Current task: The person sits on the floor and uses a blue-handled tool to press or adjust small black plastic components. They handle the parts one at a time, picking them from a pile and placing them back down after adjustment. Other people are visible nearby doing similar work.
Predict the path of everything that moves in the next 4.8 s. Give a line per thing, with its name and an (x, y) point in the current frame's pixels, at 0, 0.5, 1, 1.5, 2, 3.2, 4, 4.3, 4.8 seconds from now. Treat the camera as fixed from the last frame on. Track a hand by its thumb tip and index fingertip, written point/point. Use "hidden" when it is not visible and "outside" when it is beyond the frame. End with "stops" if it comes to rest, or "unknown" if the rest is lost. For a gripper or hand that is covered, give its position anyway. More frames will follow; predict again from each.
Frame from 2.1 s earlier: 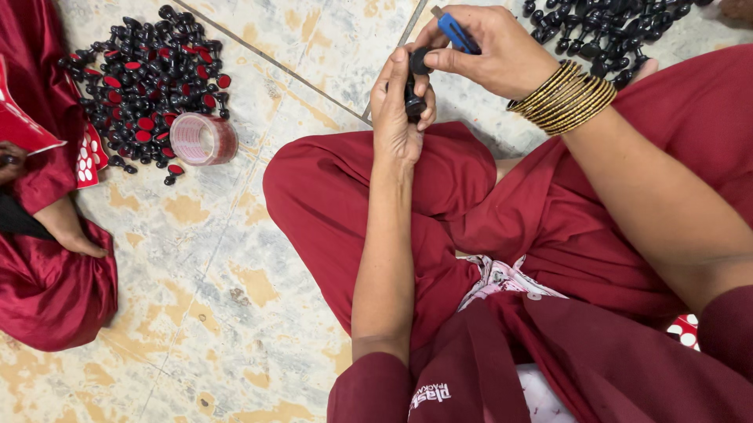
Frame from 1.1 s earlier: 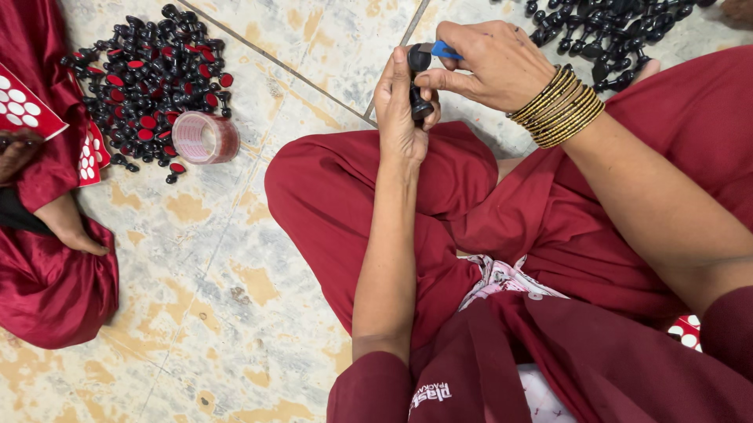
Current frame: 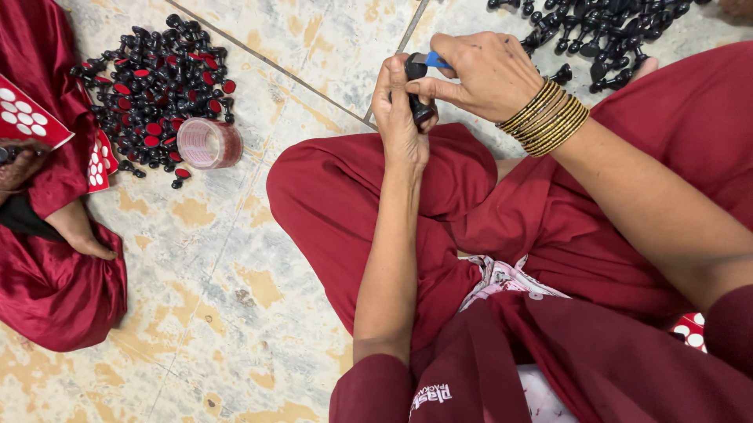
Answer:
blue-handled cutter: (437, 60) (434, 77) (435, 66) (445, 71) hidden (472, 70) (442, 88) (446, 50) (477, 31)
small bunch of black chess pieces: (418, 89) (416, 91) (417, 92) (401, 106) (221, 250) (222, 242) stops
small bunch of black chess pieces: hidden hidden hidden hidden hidden (432, 101) (414, 111) (395, 121) (412, 139)
left hand: (389, 63)/(411, 58) (387, 67)/(407, 57) (389, 66)/(409, 61) (371, 86)/(392, 85) (187, 246)/(201, 244) (412, 70)/(421, 65) (391, 86)/(413, 84) (363, 94)/(383, 109) (409, 101)/(409, 84)
right hand: (411, 90)/(453, 67) (406, 91)/(447, 81) (408, 93)/(450, 75) (426, 100)/(458, 75) unknown

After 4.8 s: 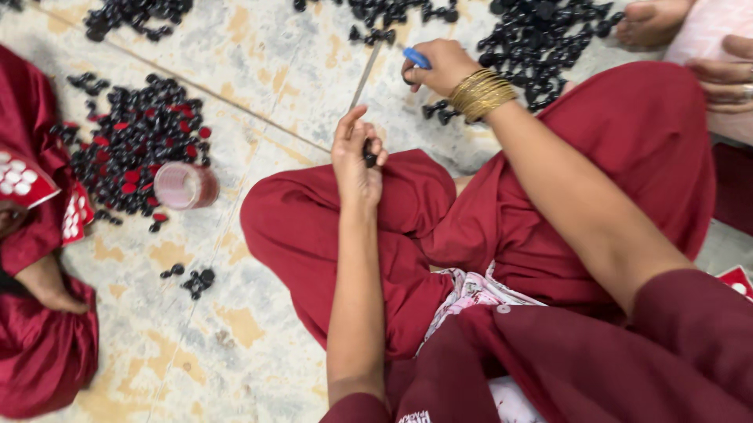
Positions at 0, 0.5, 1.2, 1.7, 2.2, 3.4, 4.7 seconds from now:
blue-handled cutter: (416, 59) (398, 87) (380, 105) (380, 111) (379, 126) (368, 104) (359, 119)
small bunch of black chess pieces: (369, 154) (377, 125) (362, 118) (361, 123) (357, 131) (344, 134) (324, 148)
left hand: (362, 120)/(361, 106) (351, 104)/(385, 96) (335, 104)/(362, 128) (330, 111)/(358, 131) (329, 118)/(350, 137) (321, 122)/(344, 138) (306, 134)/(325, 133)
right hand: (406, 77)/(407, 71) (376, 108)/(370, 109) (366, 135)/(388, 105) (363, 142)/(390, 116) (363, 152)/(385, 131) (347, 128)/(346, 120) (345, 138)/(334, 138)

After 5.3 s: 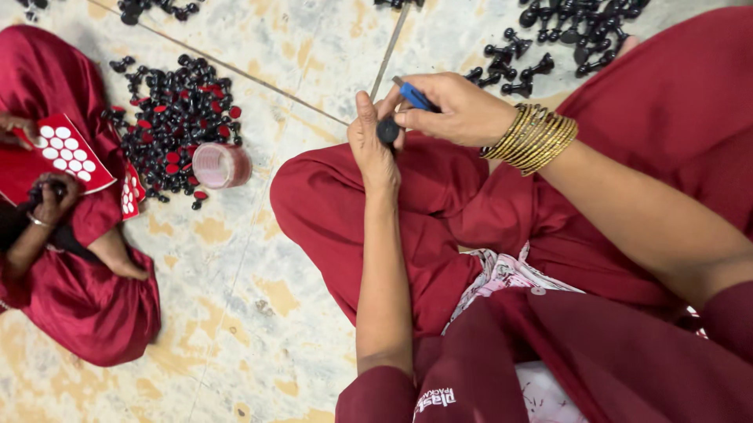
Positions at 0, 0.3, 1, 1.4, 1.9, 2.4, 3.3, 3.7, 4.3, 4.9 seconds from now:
blue-handled cutter: (415, 96) (405, 111) (398, 127) (401, 144) (399, 135) (397, 134) (432, 100) (439, 93) (442, 107) (447, 86)
small bunch of black chess pieces: (387, 130) (380, 127) (386, 132) (386, 138) (384, 138) (385, 142) (392, 128) (398, 119) (399, 125) (313, 214)
left hand: (358, 100)/(394, 113) (342, 99)/(373, 130) (340, 112)/(371, 139) (338, 124)/(371, 142) (339, 125)/(374, 141) (338, 128)/(378, 140) (367, 108)/(393, 139) (374, 104)/(402, 133) (378, 114)/(405, 144) (295, 207)/(309, 211)
right hand: (395, 122)/(388, 117) (391, 151)/(412, 111) (382, 154)/(406, 127) (381, 162)/(406, 148) (383, 162)/(406, 136) (381, 167)/(404, 132) (413, 133)/(406, 120) (414, 116)/(412, 113) (420, 126)/(418, 125) (455, 109)/(449, 97)

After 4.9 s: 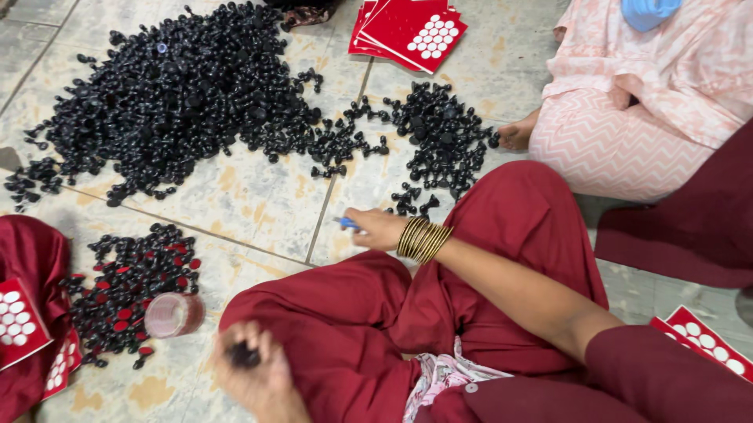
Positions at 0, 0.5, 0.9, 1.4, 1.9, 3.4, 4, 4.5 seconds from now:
blue-handled cutter: (347, 222) (390, 222) (398, 194) (408, 232) (431, 237) hidden (439, 112) (434, 116)
small bunch of black chess pieces: (242, 355) outside outside stops
left hand: (214, 339)/(228, 341) outside outside outside outside outside outside outside
right hand: (355, 238)/(351, 230) (396, 225)/(399, 221) (398, 200)/(399, 191) (417, 246)/(405, 226) (439, 253)/(422, 230) (425, 238)/(408, 236) (450, 116)/(437, 100) (444, 123)/(437, 103)

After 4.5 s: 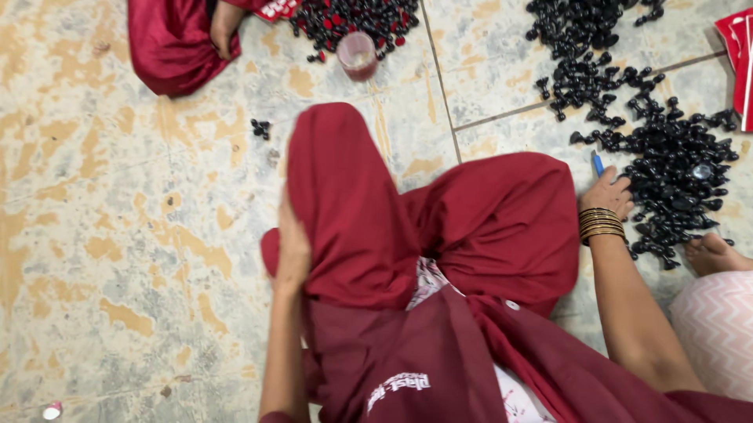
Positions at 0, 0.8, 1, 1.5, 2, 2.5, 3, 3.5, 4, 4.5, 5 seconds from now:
blue-handled cutter: (598, 163) (608, 169) (603, 164) (593, 147) (590, 162) (591, 162) (592, 157) (593, 154) (600, 154) (596, 160) (590, 159)
heap of black chess pieces: hidden hidden hidden outside outside outside outside outside outside outside (518, 13)
left hand: (300, 211)/(286, 188) (479, 12)/outside outside outside outside outside outside outside outside outside outside
right hand: (595, 176)/(614, 159) (600, 175)/(620, 166) (595, 167)/(611, 162) (589, 153)/(599, 151) (586, 170)/(594, 169) (586, 168)/(595, 168) (587, 164)/(597, 162) (590, 158)/(601, 156) (594, 158)/(606, 157) (591, 164)/(603, 163) (586, 166)/(598, 164)

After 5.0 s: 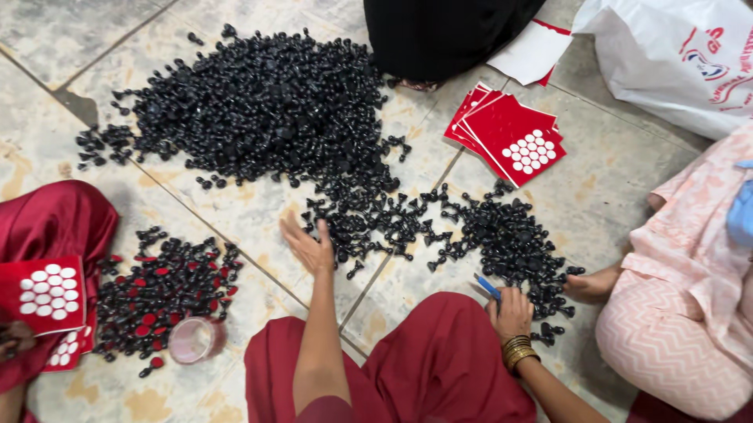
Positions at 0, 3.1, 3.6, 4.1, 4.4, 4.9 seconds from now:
blue-handled cutter: (488, 287) (456, 299) (457, 299) (457, 299) (466, 297) (469, 301)
heap of black chess pieces: (341, 229) hidden hidden hidden (313, 221) (316, 231)
right hand: (491, 296)/(498, 288) (464, 315)/(470, 306) (464, 316)/(471, 307) (465, 316)/(472, 306) (472, 314)/(478, 304) (476, 316)/(482, 306)

